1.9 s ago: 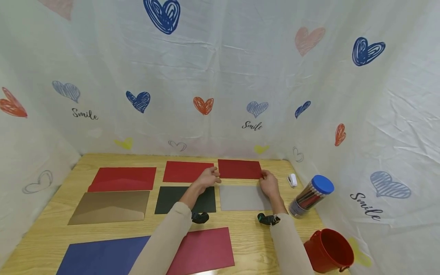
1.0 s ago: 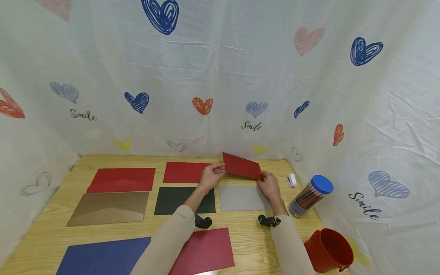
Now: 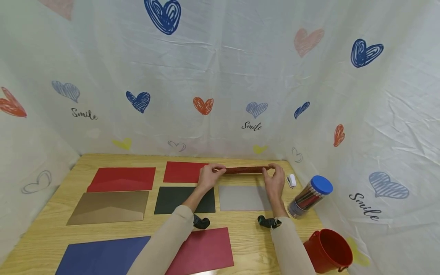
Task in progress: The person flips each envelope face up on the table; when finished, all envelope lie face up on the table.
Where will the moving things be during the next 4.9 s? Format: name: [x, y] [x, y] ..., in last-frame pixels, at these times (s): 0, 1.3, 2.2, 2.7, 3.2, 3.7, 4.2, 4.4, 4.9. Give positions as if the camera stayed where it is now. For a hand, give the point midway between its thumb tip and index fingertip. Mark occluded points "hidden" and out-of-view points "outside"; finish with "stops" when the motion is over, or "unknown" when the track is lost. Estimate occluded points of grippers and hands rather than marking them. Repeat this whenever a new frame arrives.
left hand: [224, 170] [223, 173] [220, 177] [220, 177] [218, 190] [219, 198] [220, 197] [220, 192] [220, 189]
right hand: [265, 168] [260, 173] [258, 177] [258, 179] [265, 185] [270, 197] [268, 197] stops

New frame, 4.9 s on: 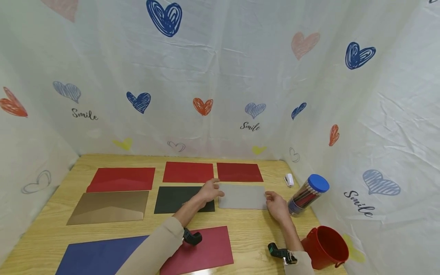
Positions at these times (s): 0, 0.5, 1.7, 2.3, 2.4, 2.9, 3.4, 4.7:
light gray envelope: [243, 197] [244, 194] [245, 192] [246, 190] [247, 190] [247, 188] [243, 190] [242, 194]
left hand: [220, 189] [219, 184] [222, 190] [220, 192] [220, 192] [221, 189] [221, 195] [221, 201]
right hand: [266, 199] [265, 200] [266, 199] [272, 192] [273, 192] [267, 190] [263, 195] [262, 200]

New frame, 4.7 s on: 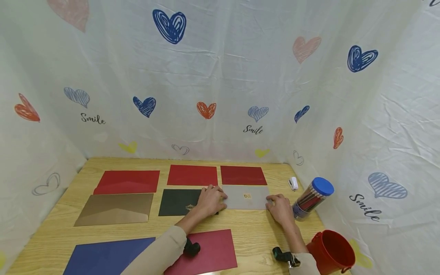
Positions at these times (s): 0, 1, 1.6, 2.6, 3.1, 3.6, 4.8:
crimson pink envelope: [202, 252] [199, 252] [198, 251] [198, 248] [199, 248] [198, 245] [197, 231]
left hand: [225, 204] [171, 243] [167, 248] [169, 240] [168, 240] [165, 240] [164, 239]
right hand: [266, 203] [225, 241] [225, 242] [228, 249] [227, 251] [225, 248] [223, 225]

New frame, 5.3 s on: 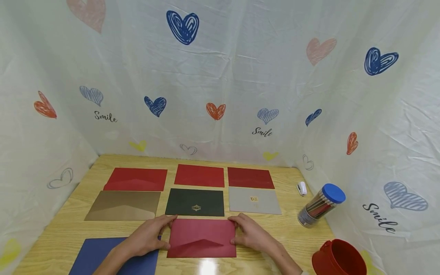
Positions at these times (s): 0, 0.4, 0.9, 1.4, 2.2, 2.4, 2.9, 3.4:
left hand: [172, 234] [172, 238] [172, 238] [163, 229] [78, 240] [77, 242] [77, 238] [77, 234]
right hand: [226, 233] [226, 236] [225, 236] [222, 228] [154, 253] [154, 253] [156, 256] [155, 259]

